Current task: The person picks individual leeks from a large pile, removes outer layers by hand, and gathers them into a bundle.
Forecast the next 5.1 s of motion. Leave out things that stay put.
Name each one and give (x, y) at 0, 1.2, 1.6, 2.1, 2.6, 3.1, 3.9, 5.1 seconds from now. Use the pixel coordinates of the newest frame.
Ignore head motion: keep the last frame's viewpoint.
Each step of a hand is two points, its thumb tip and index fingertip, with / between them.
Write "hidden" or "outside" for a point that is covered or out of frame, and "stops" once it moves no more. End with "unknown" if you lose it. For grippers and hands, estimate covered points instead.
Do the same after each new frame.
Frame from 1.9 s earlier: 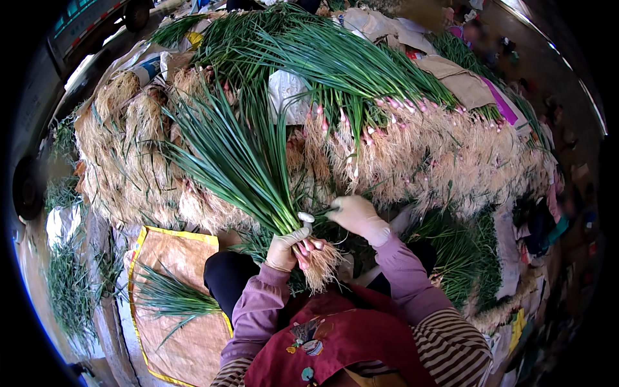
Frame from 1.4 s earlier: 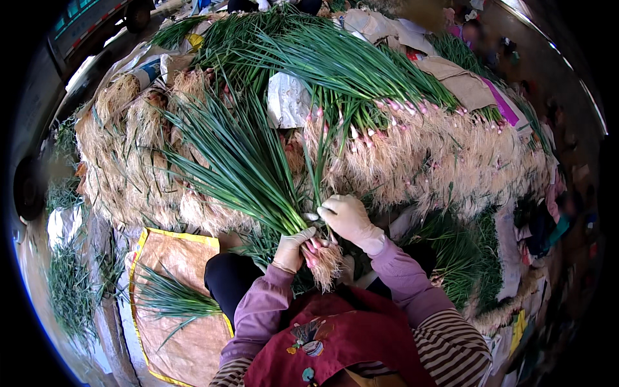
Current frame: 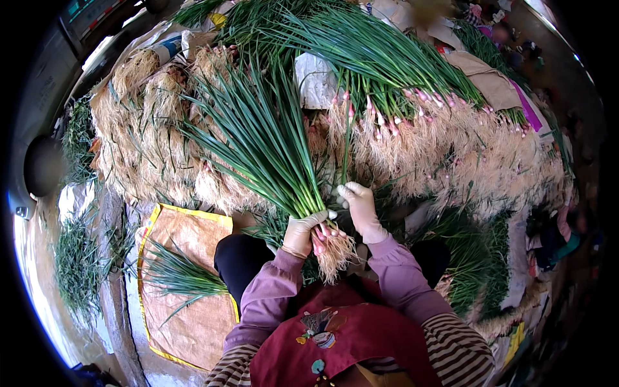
bundle of leeks: (279, 169) (285, 174) (280, 170) (276, 181) (265, 174) (249, 158) (264, 162) (268, 169)
single leek: (345, 164) (315, 189) (389, 201) hidden hidden hidden hidden hidden
single leek: hidden hidden hidden hidden hidden hidden (320, 137) (325, 155)
left hand: (325, 212)/(329, 214) (323, 213)/(325, 208) (320, 209)/(322, 212) (306, 225)/(311, 215) (300, 231)/(309, 217) (293, 225)/(295, 200) (311, 211)/(318, 212) (316, 212)/(321, 211)
right hand: (337, 192)/(337, 192) (359, 221)/(361, 207) (440, 221)/(438, 214) (456, 271)/(461, 269) (320, 226)/(314, 213) (331, 114)/(339, 117) (320, 168)/(318, 175) (322, 188)/(328, 195)

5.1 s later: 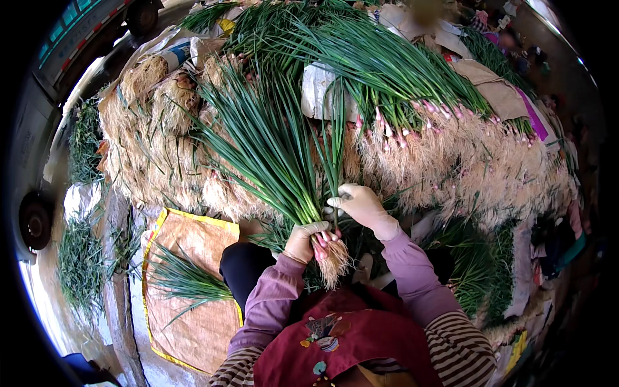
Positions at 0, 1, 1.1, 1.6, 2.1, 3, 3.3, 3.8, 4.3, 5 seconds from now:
bundle of leeks: (278, 177) (264, 171) (266, 169) (275, 173) (260, 165) (268, 169) (262, 172) (259, 175) (250, 176) (279, 178)
left hand: (325, 222)/(330, 221) (314, 224)/(312, 214) (312, 224)/(312, 212) (318, 224)/(325, 228) (315, 227)/(315, 211) (317, 225)/(322, 222) (316, 224)/(322, 213) (300, 231)/(311, 228) (314, 238)/(318, 230) (326, 228)/(333, 215)
right hand: (332, 198)/(337, 205) (350, 111)/(364, 107) (352, 112)/(362, 112) (320, 215)/(325, 214) (411, 115)/(421, 108) (490, 190)/(488, 188) (449, 265)/(453, 264) (314, 218)/(302, 211) (381, 193)/(376, 187) (349, 213)/(350, 215)

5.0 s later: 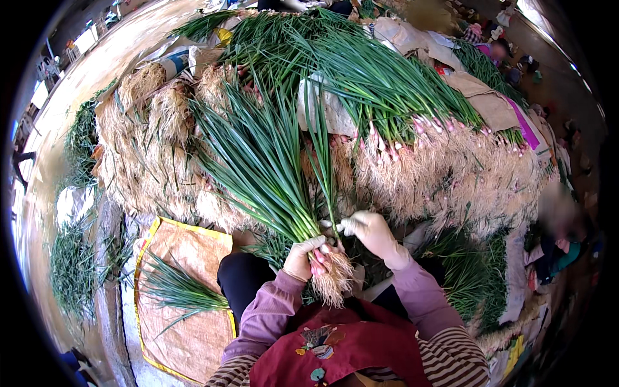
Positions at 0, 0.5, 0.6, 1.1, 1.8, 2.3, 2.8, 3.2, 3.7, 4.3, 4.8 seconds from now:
left hand: (320, 240)/(326, 227) (318, 246)/(318, 237) (321, 243)/(322, 236) (321, 237)/(329, 232) (315, 243)/(318, 237) (320, 243)/(325, 221) (318, 238)/(323, 231) (309, 249)/(312, 232) (318, 247)/(324, 224) (318, 243)/(324, 245) (322, 247)/(328, 228)
right hand: (342, 225)/(343, 226) (390, 145)/(391, 146) (414, 130)/(420, 132) (343, 233)/(342, 239) (393, 134)/(390, 128) (343, 180)/(348, 188) (342, 233)/(347, 231) (332, 201)/(337, 200) (398, 170)/(404, 172) (331, 209)/(329, 217) (399, 144)/(401, 145)

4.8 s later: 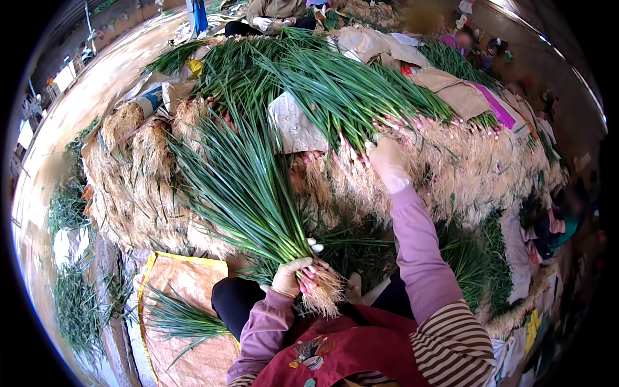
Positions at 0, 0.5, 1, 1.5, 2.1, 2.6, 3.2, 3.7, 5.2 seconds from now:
bundle of leeks: (259, 211) (257, 220) (260, 215) (257, 211) (261, 213) (254, 215) (261, 217) (269, 218) (268, 219)
single leek: hidden hidden hidden hidden hidden hidden (359, 185) (346, 195) (329, 203)
left hand: (308, 262)/(311, 244) (306, 261)/(312, 249) (309, 262)/(313, 259) (305, 264)/(309, 253) (306, 261)/(309, 252) (304, 270)/(306, 253) (315, 265)/(322, 248) (314, 264)/(322, 266) (306, 274)/(317, 270)
right hand: (367, 152)/(371, 152) (320, 222)/(321, 233) (318, 239)/(320, 240) (328, 134)/(333, 135) (319, 237)/(322, 233) (375, 155)/(375, 157) (366, 224)/(367, 226) (331, 239)/(343, 238) (323, 259)/(316, 252)

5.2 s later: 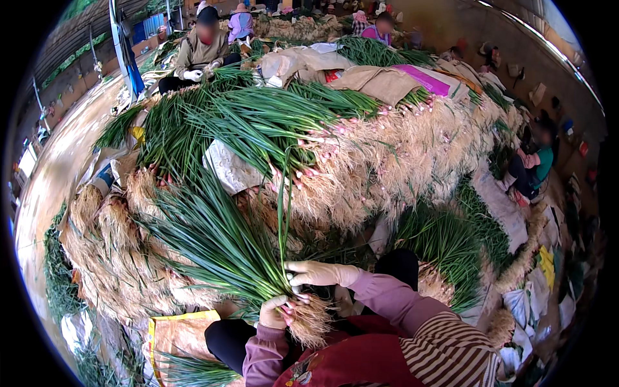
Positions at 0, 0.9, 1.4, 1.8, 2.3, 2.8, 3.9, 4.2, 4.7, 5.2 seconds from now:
bundle of leeks: (234, 257) (240, 268) (236, 259) (198, 254) (218, 255) (225, 251) (214, 255) stops
single leek: (283, 227) (288, 235) (469, 195) hidden hidden hidden hidden hidden hidden hidden
left hand: (283, 298)/(294, 291) (285, 303)/(295, 304) (281, 299)/(283, 286) (270, 297)/(270, 286) (280, 289)/(280, 273) (278, 284)/(288, 285) (273, 289)/(272, 276) (274, 288)/(272, 270) (271, 288)/(270, 274) (271, 289)/(273, 267)
right hand: (292, 280)/(285, 275) (291, 285)/(285, 284) (462, 225)/(466, 215) (422, 222)/(423, 214) (292, 162)/(295, 164) (272, 261)/(277, 267) (274, 151)/(281, 152) (274, 245)/(281, 246) (283, 249)/(292, 247) (282, 188)/(293, 187)

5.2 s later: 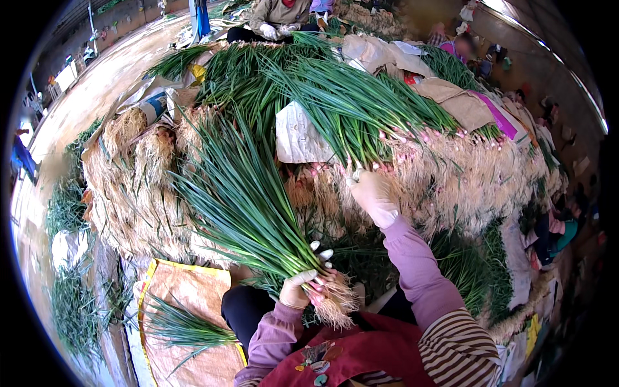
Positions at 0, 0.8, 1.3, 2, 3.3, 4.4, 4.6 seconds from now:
bundle of leeks: (259, 223) (263, 223) (262, 223) (268, 220) (269, 226) (272, 235) (278, 234)
left hand: (312, 274)/(318, 251) (315, 272)/(321, 252) (313, 273)/(318, 250) (319, 268)/(326, 258) (313, 275)/(323, 275) (312, 280)/(324, 259) (318, 275)/(328, 261)
right hand: (349, 174)/(359, 175) (348, 214)/(348, 209) (342, 170)/(345, 175) (321, 234)/(327, 234) (320, 237)/(325, 243) (338, 271)/(341, 269) (336, 252)/(341, 253)

